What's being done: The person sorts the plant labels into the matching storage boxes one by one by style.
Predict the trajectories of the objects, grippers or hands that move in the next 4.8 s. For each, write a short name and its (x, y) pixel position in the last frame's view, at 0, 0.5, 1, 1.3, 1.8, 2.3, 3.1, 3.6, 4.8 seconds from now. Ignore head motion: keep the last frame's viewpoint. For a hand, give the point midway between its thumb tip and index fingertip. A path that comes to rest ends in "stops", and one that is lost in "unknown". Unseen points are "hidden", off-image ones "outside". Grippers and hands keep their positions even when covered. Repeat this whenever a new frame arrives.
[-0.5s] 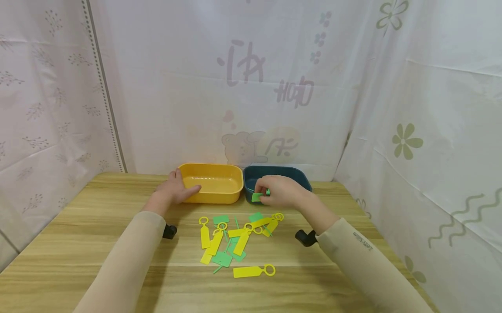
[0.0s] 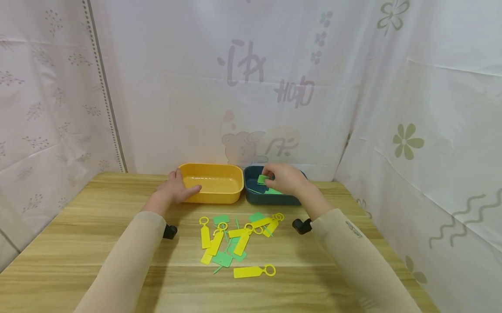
green T-shaped plant label: (262, 180) (274, 189) hidden hidden hidden hidden hidden hidden hidden
green T-shaped plant label: (224, 259) (224, 259) (224, 259) (224, 259) (224, 259) (224, 259) (224, 259) (222, 260) (223, 240)
right hand: (273, 180) (276, 176) (276, 182) (271, 188) (254, 206) (237, 241) (233, 263) (233, 264) (234, 238)

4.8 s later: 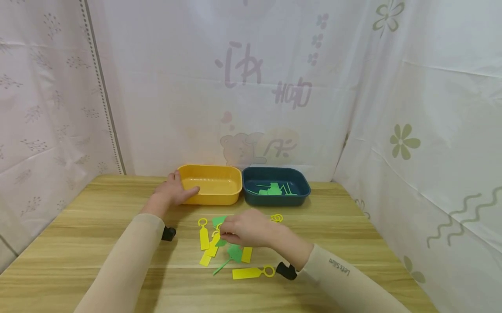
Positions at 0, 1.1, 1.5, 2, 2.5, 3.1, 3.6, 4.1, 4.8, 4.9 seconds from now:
green T-shaped plant label: (222, 241) (254, 181) (271, 169) (272, 186) stops
yellow ring-top plant label: (261, 223) (261, 223) (261, 223) (261, 223) (261, 223) (261, 223) (266, 222) (275, 219) hidden hidden
yellow ring-top plant label: (270, 229) (270, 229) (270, 229) (270, 229) (270, 229) (270, 229) (272, 230) (279, 229) stops
right hand: (232, 239) (267, 177) (285, 167) (291, 169) (284, 176) (269, 204) (282, 224) (288, 225) (281, 229) (281, 229)

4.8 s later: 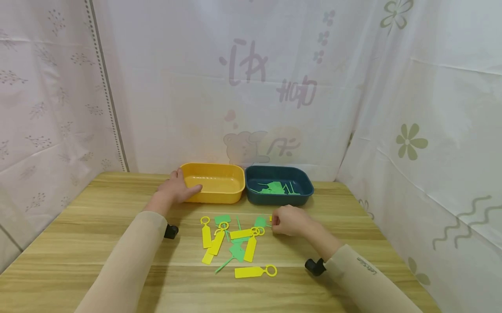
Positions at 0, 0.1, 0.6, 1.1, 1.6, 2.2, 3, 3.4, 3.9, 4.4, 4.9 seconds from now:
green T-shaped plant label: (261, 222) (261, 222) (260, 217) (259, 208) (260, 188) (263, 170) (274, 187) hidden hidden hidden hidden
yellow ring-top plant label: (241, 234) (241, 234) (241, 234) (241, 234) (241, 234) (241, 234) (241, 234) (241, 234) (241, 234) (244, 231) (260, 219)
right hand: (284, 229) (284, 229) (281, 223) (280, 216) (282, 198) (283, 180) (285, 179) (277, 184) (263, 201) (259, 231) (273, 226)

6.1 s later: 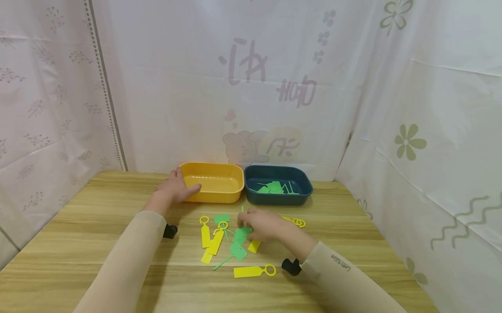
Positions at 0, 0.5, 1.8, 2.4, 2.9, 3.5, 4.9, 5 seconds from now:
green T-shaped plant label: (243, 231) (246, 231) (272, 179) (273, 186) hidden hidden hidden hidden
right hand: (253, 234) (258, 226) (285, 177) (296, 175) (287, 179) (266, 193) (246, 252) (247, 251)

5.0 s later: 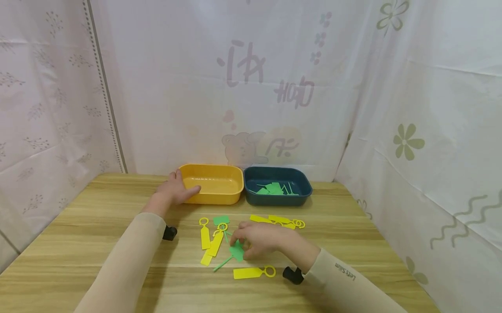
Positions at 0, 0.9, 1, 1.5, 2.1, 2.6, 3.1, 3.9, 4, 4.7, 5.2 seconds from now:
green T-shaped plant label: (238, 252) (239, 252) (240, 252) (242, 245) (249, 199) (258, 177) (274, 168) (275, 187) (275, 187) hidden hidden
right hand: (246, 253) (250, 251) (251, 250) (252, 240) (260, 198) (268, 177) (284, 169) (293, 174) (290, 176) (259, 206) (251, 236)

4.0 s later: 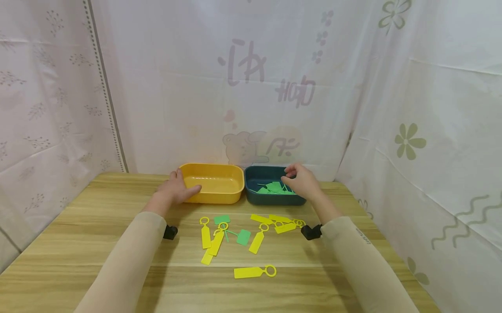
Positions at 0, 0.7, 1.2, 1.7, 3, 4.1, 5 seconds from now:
green T-shaped plant label: (244, 237) (244, 237) (243, 236) (243, 236) (252, 224) (265, 182) (274, 187)
right hand: (291, 175) (259, 205) (251, 235) (252, 237) (261, 221) (274, 181) (289, 173)

